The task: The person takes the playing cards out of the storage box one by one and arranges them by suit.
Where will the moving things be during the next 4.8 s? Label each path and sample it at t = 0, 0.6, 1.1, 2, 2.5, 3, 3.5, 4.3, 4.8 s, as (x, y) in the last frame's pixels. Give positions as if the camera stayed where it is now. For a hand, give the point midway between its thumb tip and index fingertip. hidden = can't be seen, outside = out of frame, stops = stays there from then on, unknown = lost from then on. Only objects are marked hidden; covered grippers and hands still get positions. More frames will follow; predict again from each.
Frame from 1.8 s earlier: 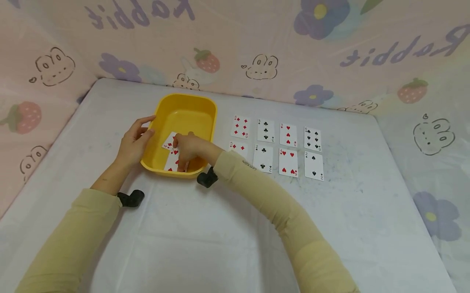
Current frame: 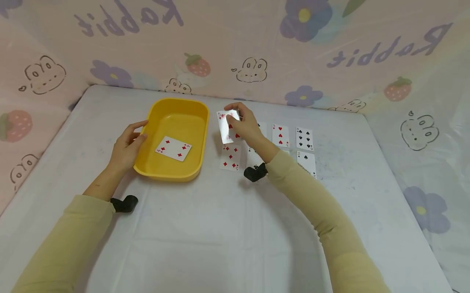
five of hearts playing card: (230, 126) (262, 128) (285, 130) (320, 136) (327, 142) stops
right hand: (228, 112) (262, 115) (285, 117) (325, 123) (333, 131) (333, 134) (309, 120) (226, 107) (188, 116)

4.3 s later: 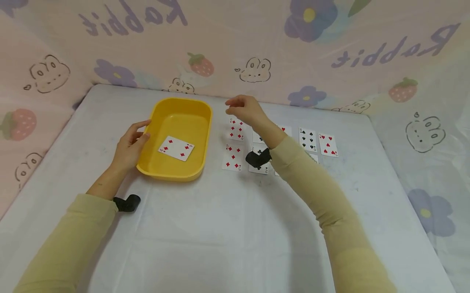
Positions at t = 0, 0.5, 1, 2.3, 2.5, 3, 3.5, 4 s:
four of diamonds playing card: (176, 148) (176, 148) (176, 148) (174, 149) (176, 148) (179, 143) (190, 133) (223, 130)
right hand: (229, 107) (191, 115) (175, 130) (168, 144) (170, 144) (175, 130) (189, 121) (225, 117)

